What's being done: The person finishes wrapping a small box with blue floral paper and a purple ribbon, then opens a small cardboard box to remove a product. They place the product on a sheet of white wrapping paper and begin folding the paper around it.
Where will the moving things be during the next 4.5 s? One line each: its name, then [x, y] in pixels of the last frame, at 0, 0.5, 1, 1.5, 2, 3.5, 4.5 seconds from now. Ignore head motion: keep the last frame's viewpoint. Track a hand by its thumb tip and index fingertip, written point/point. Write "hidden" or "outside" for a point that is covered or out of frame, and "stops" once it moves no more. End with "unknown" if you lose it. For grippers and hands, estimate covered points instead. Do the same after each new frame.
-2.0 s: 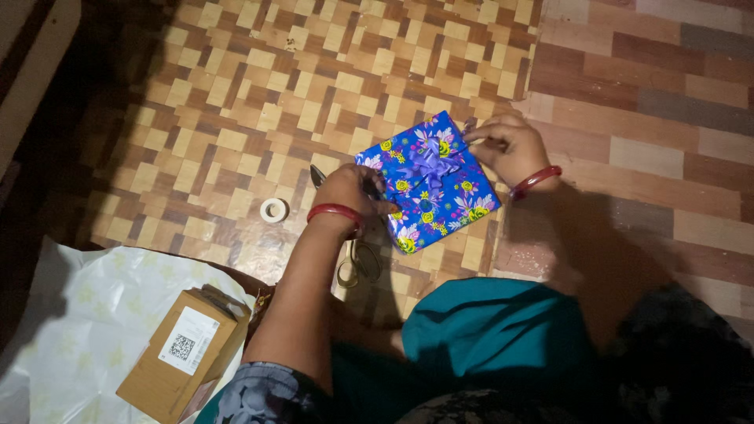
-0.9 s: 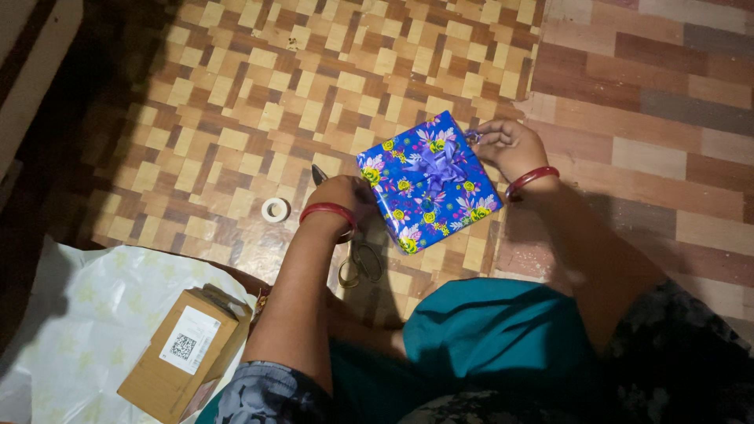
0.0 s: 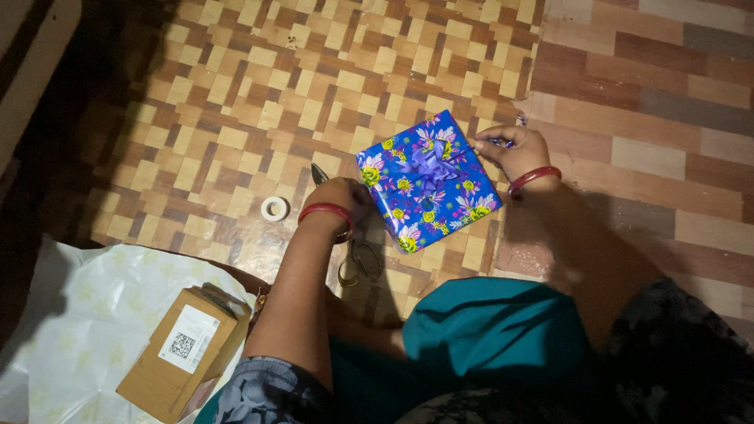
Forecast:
blue floral wrapped gift box: [430, 181] [430, 181] [426, 183] [421, 171] [419, 163] [424, 160] [425, 160]
purple ribbon bow: [432, 167] [433, 165] [433, 165] [425, 143] [423, 130] [437, 128] [443, 126]
left hand: [364, 210]/[365, 203] [374, 216]/[372, 212] [376, 219]/[378, 217] [386, 227]/[388, 227] [379, 205]/[385, 197] [384, 198]/[393, 186] [369, 214]/[360, 209]
right hand: [480, 145]/[478, 139] [479, 166]/[475, 166] [473, 178]/[472, 176] [479, 159]/[468, 156] [472, 171]/[461, 167] [414, 220]/[406, 206] [431, 210]/[426, 216]

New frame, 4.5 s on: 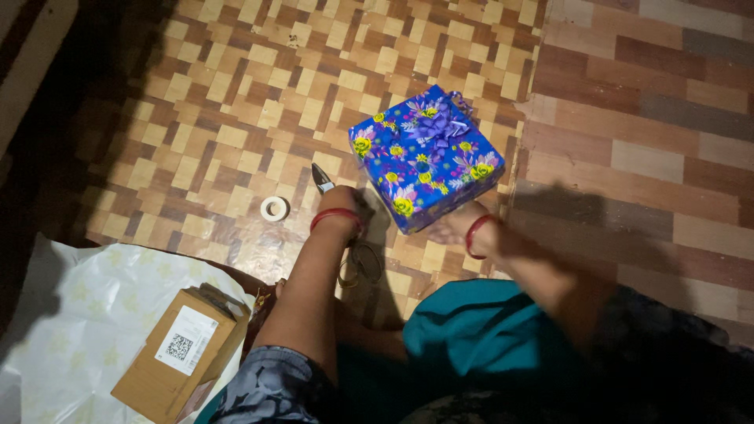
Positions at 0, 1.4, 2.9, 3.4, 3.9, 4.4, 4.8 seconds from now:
blue floral wrapped gift box: [425, 158] [429, 164] [431, 162] [423, 149] [432, 127] [421, 155] [407, 184]
purple ribbon bow: [443, 124] [456, 142] [463, 145] [454, 119] [449, 78] hidden hidden
left hand: [369, 211]/[360, 206] [364, 192]/[352, 188] [383, 203]/[377, 200] [372, 182]/[369, 191] [370, 160]/[364, 157] [365, 147]/[366, 152] [356, 165]/[352, 169]
right hand: [431, 207]/[426, 214] [488, 151]/[481, 141] [488, 164]/[486, 158] [484, 160]/[479, 163] [486, 141]/[479, 143] [488, 139]/[482, 133] [458, 166]/[460, 158]

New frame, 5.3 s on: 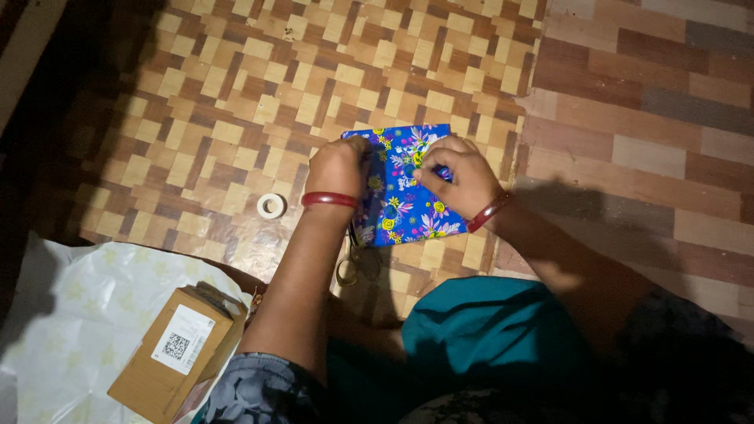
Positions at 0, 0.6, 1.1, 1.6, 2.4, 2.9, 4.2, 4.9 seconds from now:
left hand: [364, 158]/[367, 147] [374, 174]/[372, 148] [380, 166]/[373, 146] [386, 161]/[377, 144] [377, 162]/[377, 163] [375, 165]/[372, 160] [373, 170]/[371, 172] [360, 171]/[364, 164]
right hand: [417, 175]/[425, 170] [388, 174]/[385, 162] [386, 174]/[383, 158] [388, 174]/[385, 158] [382, 177]/[382, 167] [384, 176]/[386, 166] [387, 181]/[384, 172] [389, 174]/[390, 166]

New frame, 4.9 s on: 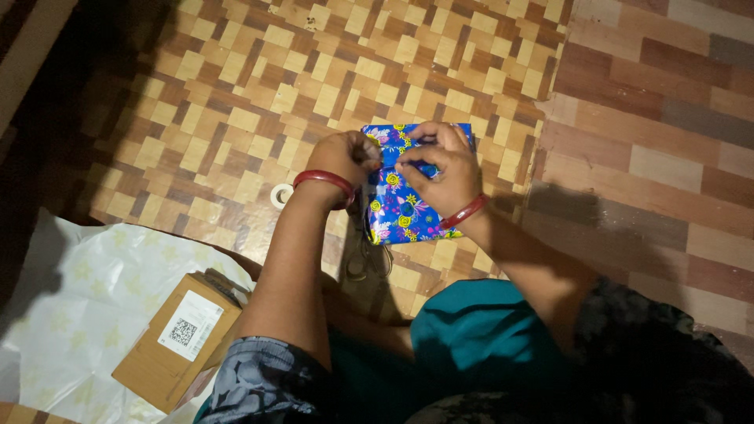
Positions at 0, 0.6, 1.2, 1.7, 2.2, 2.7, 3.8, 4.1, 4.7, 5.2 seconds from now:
blue floral wrapped gift box: [416, 187] [416, 187] [420, 187] [432, 104] [421, 141] [419, 138] [419, 138] [419, 138] [428, 140] [423, 146]
purple ribbon bow: hidden hidden hidden [432, 55] [448, 110] [449, 112] [449, 112] [449, 112] [453, 115] [425, 107]
left hand: [372, 164]/[376, 158] [376, 182]/[357, 169] [382, 180]/[384, 185] [393, 164]/[362, 99] [402, 197]/[408, 172] [382, 204]/[399, 172] [408, 209]/[410, 169] [404, 224]/[424, 171] [361, 168]/[357, 138] [379, 207]/[377, 200]
right hand: [402, 168]/[404, 160] [405, 172]/[413, 169] [408, 173]/[454, 114] [429, 144]/[511, 62] [436, 179]/[498, 141] [505, 149]/[523, 128] [455, 151]/[451, 123] [466, 144]/[467, 115] [461, 174]/[476, 146] [471, 145]/[475, 116]

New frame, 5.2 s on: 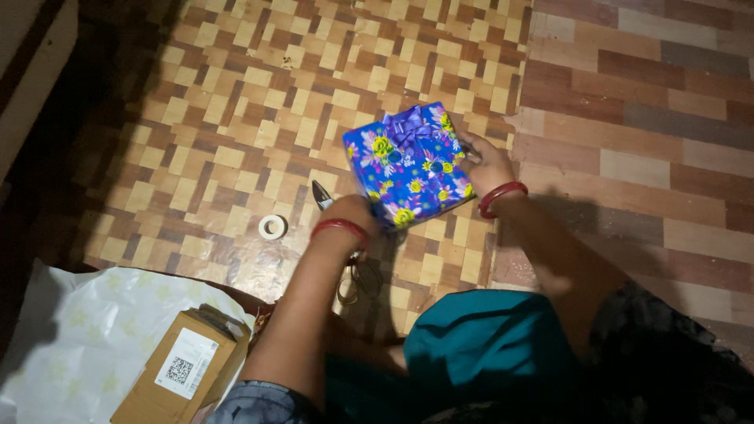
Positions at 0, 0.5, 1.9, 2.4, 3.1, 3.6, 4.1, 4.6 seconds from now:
blue floral wrapped gift box: [409, 166] [429, 164] [418, 156] [405, 153] [402, 158] stops
purple ribbon bow: [408, 128] [407, 135] [384, 143] [369, 142] [366, 148] stops
left hand: [370, 228]/[368, 220] [373, 183]/[361, 173] [374, 179]/[363, 150] [338, 162]/[351, 152] [260, 116]/[252, 90] [301, 217]/[321, 199] [321, 192]/[354, 186] [327, 191]/[351, 185]
right hand: [456, 161]/[458, 133] [495, 151]/[510, 138] [486, 137]/[463, 121] [468, 133]/[446, 116] [582, 52]/[545, 35] [561, 183]/[526, 177] [469, 177]/[452, 170] [451, 165]/[435, 165]

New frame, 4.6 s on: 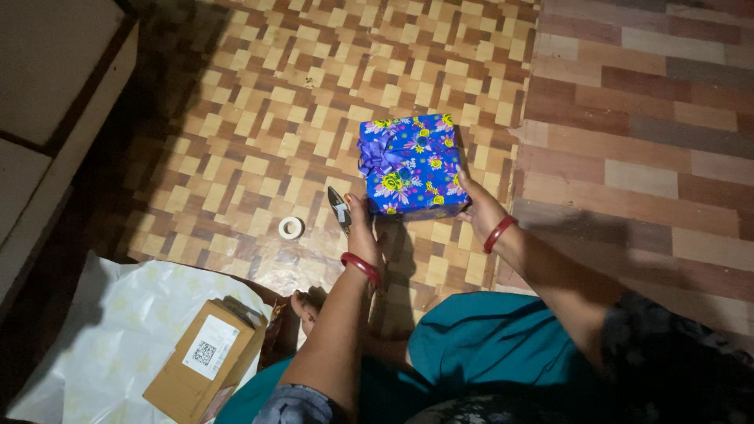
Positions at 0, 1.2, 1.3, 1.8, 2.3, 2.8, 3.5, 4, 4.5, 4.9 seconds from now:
blue floral wrapped gift box: [413, 165] [415, 168] [416, 169] [415, 169] [440, 167] [587, 172] [639, 192] [569, 227] stops
purple ribbon bow: [379, 154] [379, 156] [379, 157] [380, 157] [401, 157] [544, 160] [608, 164] hidden hidden hidden
small brown cardboard box with label: [204, 359] [204, 359] [204, 359] [204, 359] [204, 359] [204, 359] [204, 359] [204, 359] [212, 356] [203, 274]
left hand: [346, 197]/[368, 193] [354, 198]/[372, 192] [353, 195]/[371, 190] [351, 191]/[379, 186] [374, 198]/[399, 194] [381, 200]/[404, 204] [381, 202]/[414, 209] [397, 183]/[393, 175] [249, 336]/[216, 286] [261, 290]/[193, 220]
right hand: [465, 172]/[449, 173] [461, 178]/[449, 184] [461, 178]/[448, 183] [458, 177]/[446, 181] [485, 175]/[475, 180] [640, 189]/[630, 199] [676, 211]/[689, 208] [476, 194]/[474, 166] [420, 236]/[418, 207] [436, 224]/[432, 202]

